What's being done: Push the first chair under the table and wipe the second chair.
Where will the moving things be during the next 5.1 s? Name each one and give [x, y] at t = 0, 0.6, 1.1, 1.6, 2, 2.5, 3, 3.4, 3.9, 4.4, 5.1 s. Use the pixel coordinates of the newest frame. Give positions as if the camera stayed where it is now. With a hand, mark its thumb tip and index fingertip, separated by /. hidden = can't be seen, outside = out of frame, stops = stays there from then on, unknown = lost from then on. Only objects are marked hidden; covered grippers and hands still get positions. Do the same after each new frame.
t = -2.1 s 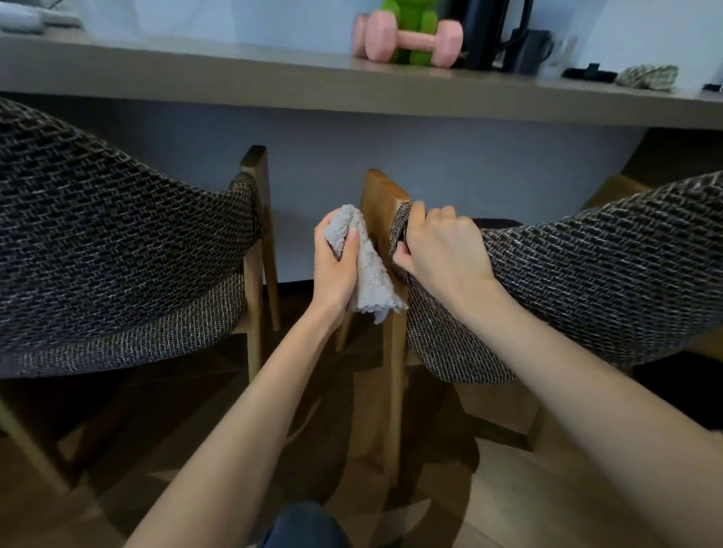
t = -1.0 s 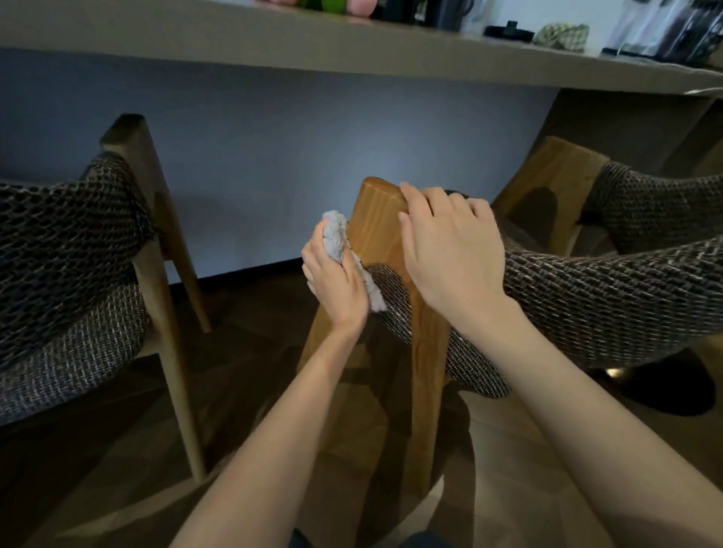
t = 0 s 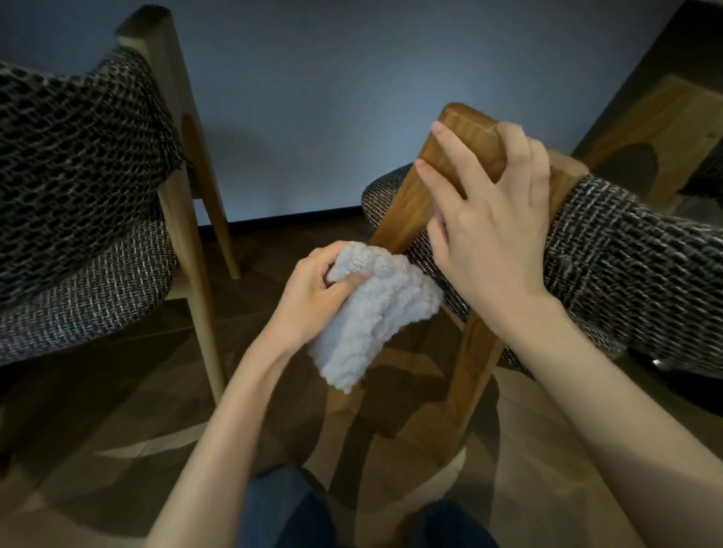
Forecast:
light gray cleaning cloth: [371, 307] [381, 322] [319, 417] [389, 263] [395, 230] [393, 245] [364, 280] [351, 295] [335, 318] [351, 290] [405, 207]
left hand: [370, 269]/[377, 249] [347, 282]/[304, 213] [346, 350]/[371, 362] [344, 214]/[357, 204] [381, 190]/[361, 172] [380, 236]/[376, 210] [358, 276]/[359, 257] [343, 297]/[347, 283] [329, 322]/[329, 311] [345, 295]/[345, 277] [412, 188]/[396, 158]
right hand: [449, 198]/[436, 157] [422, 303]/[429, 300] [364, 411]/[356, 356] [418, 266]/[418, 259] [416, 240]/[452, 245] [399, 256]/[410, 253] [380, 294]/[390, 285] [351, 310]/[358, 300] [333, 328]/[343, 320] [353, 306]/[362, 297] [405, 226]/[412, 219]

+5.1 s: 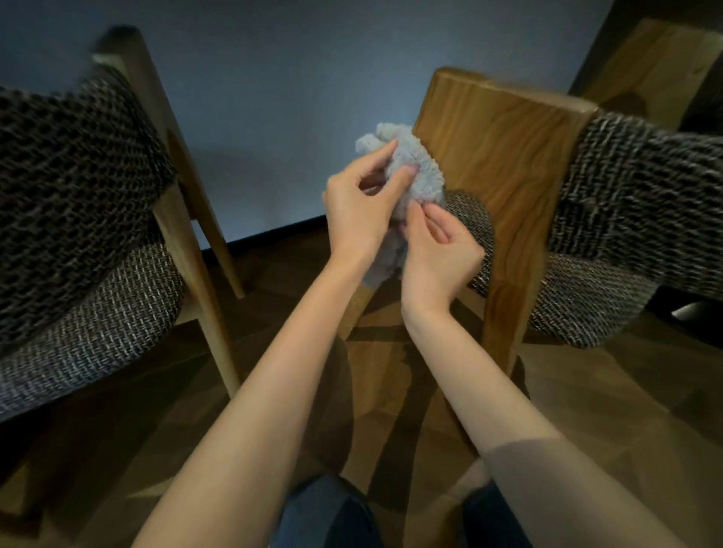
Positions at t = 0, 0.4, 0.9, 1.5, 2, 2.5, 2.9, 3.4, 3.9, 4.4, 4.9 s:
light gray cleaning cloth: [407, 186] [467, 298] [539, 297] [516, 355] [489, 415] [484, 436] [500, 393] [544, 377] outside [715, 354] [589, 359]
woven armchair with wooden legs: [593, 220] [593, 220] [593, 220] [593, 220] [593, 220] [593, 220] [593, 220] [593, 220] [704, 201] [673, 186] [580, 148]
left hand: [411, 165]/[389, 139] [462, 250]/[446, 227] [509, 279]/[484, 254] [486, 353]/[475, 332] [477, 408]/[474, 390] [478, 433]/[471, 413] [485, 383]/[479, 355] [531, 341]/[519, 313] outside outside [586, 256]/[580, 248]
right hand: [409, 206]/[415, 199] [498, 290]/[505, 279] [530, 304]/[558, 267] [513, 366]/[529, 342] [498, 414]/[494, 394] [495, 429]/[490, 414] [503, 389]/[498, 372] [578, 373]/[565, 343] outside outside [719, 332]/outside

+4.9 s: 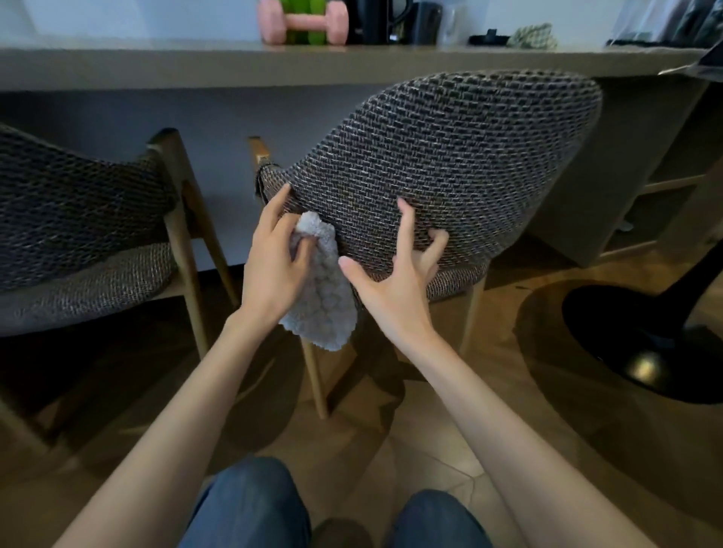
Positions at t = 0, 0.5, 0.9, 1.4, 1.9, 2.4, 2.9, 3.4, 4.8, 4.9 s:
light gray cleaning cloth: [321, 285] [318, 302] [326, 232] outside outside [664, 77] [561, 162] [605, 196] [609, 290] [609, 296]
woven armchair with wooden legs: [407, 198] [378, 216] [378, 216] [378, 216] [378, 216] [384, 208] [369, 244] [398, 249] [443, 260] [443, 260]
left hand: [309, 233]/[310, 231] [306, 268]/[312, 255] [321, 177]/[334, 164] outside outside [587, 88]/[548, 85] [526, 163]/[510, 140] [560, 198]/[551, 155] [595, 282]/[568, 273] [588, 287]/[571, 285]
right hand: [342, 262]/[397, 199] [357, 271]/[355, 222] [372, 224]/[364, 203] outside outside [641, 68]/[610, 59] [529, 152]/[493, 147] [559, 183]/[525, 184] [590, 244]/[589, 239] [598, 261]/[593, 243]

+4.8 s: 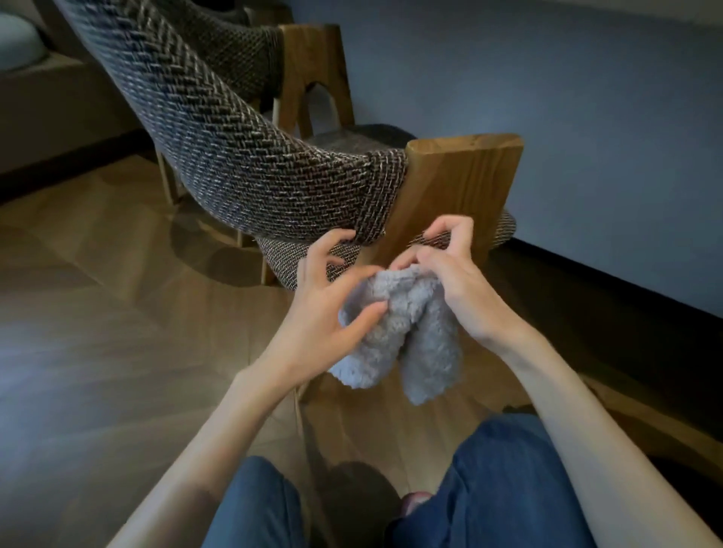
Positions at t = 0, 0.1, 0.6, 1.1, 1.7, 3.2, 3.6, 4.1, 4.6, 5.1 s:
light gray cleaning cloth: [399, 328] [398, 336] [383, 284] [371, 282] [352, 315] [371, 310] [490, 261] [465, 260] [458, 311] [448, 355]
left hand: [385, 301]/[379, 274] [385, 306]/[373, 290] [354, 257]/[340, 251] [363, 269]/[347, 252] [346, 325]/[337, 321] [363, 310]/[356, 314] [474, 256]/[458, 241] [465, 264]/[446, 247] [451, 314]/[451, 316] [442, 348]/[441, 353]
right hand: [415, 252]/[415, 243] [415, 284]/[426, 257] [413, 237]/[417, 235] [389, 269]/[400, 262] [362, 312]/[373, 309] [390, 298]/[397, 285] [519, 240]/[534, 229] [482, 259]/[491, 241] [463, 306]/[470, 286] [450, 350]/[449, 332]

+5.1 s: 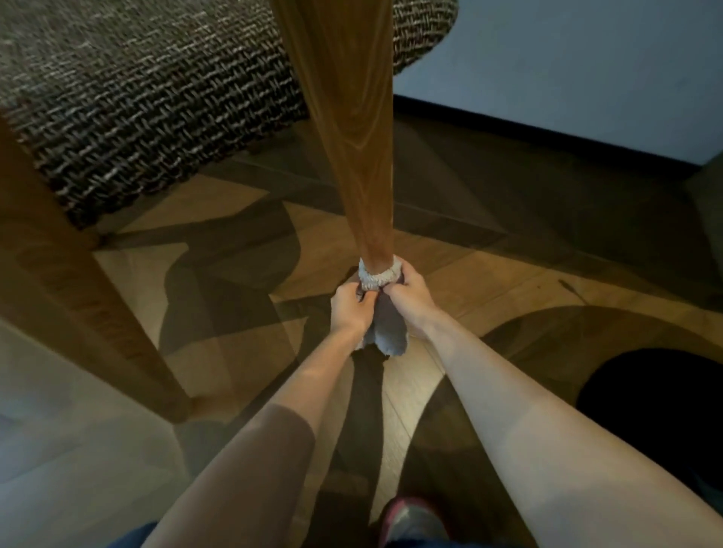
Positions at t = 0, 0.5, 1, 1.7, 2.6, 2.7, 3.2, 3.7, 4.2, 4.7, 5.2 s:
light gray cleaning cloth: [382, 296] [377, 271] [334, 69] [333, 21] hidden hidden hidden hidden hidden hidden hidden
woven armchair with wooden legs: [169, 96] [169, 96] [169, 96] [169, 96] [169, 96] [169, 96] [169, 96] outside [29, 1] outside outside
left hand: [371, 287]/[372, 294] [367, 264]/[368, 269] [296, 61]/[309, 188] [311, 50]/[305, 15] unknown
right hand: [382, 288]/[379, 261] [379, 243]/[376, 226] outside [393, 2]/outside unknown

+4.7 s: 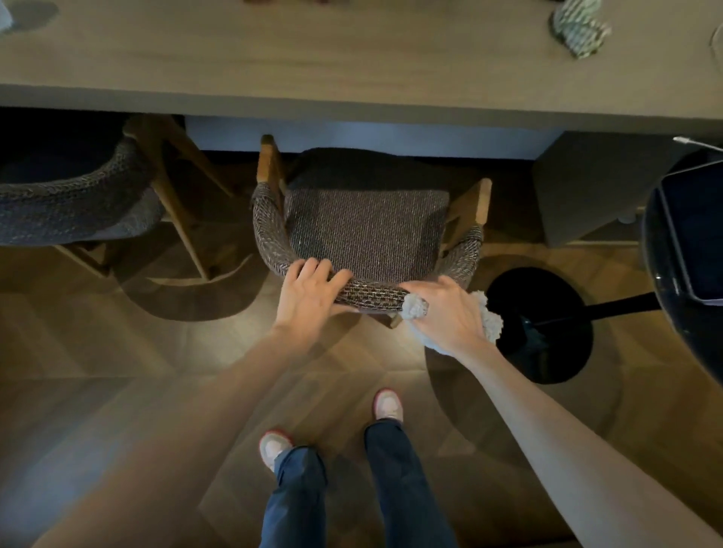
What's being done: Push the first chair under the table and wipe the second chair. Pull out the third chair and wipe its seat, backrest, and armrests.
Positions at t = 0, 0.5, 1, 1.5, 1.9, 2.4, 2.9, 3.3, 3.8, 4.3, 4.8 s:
light gray cleaning cloth: [435, 330] [479, 315] [504, 315] [454, 307] [359, 253] [159, 149] outside outside outside outside outside
woven armchair with wooden legs: [367, 232] [377, 230] [386, 215] [345, 227] stops
woven armchair with wooden legs: [73, 186] [73, 186] [73, 186] [73, 186] [73, 186] [73, 186] [73, 186] [60, 203] [65, 209] [34, 239] outside
left hand: [359, 301]/[346, 266] [403, 308]/[388, 276] [427, 281]/[414, 253] [328, 267]/[320, 245] [244, 223]/[238, 203] [14, 206]/[5, 194] outside outside outside outside outside
right hand: [415, 315]/[399, 281] [470, 304]/[447, 276] [474, 279]/[477, 258] [417, 258]/[430, 233] [323, 193]/[338, 174] [88, 112]/[98, 100] outside outside outside outside outside

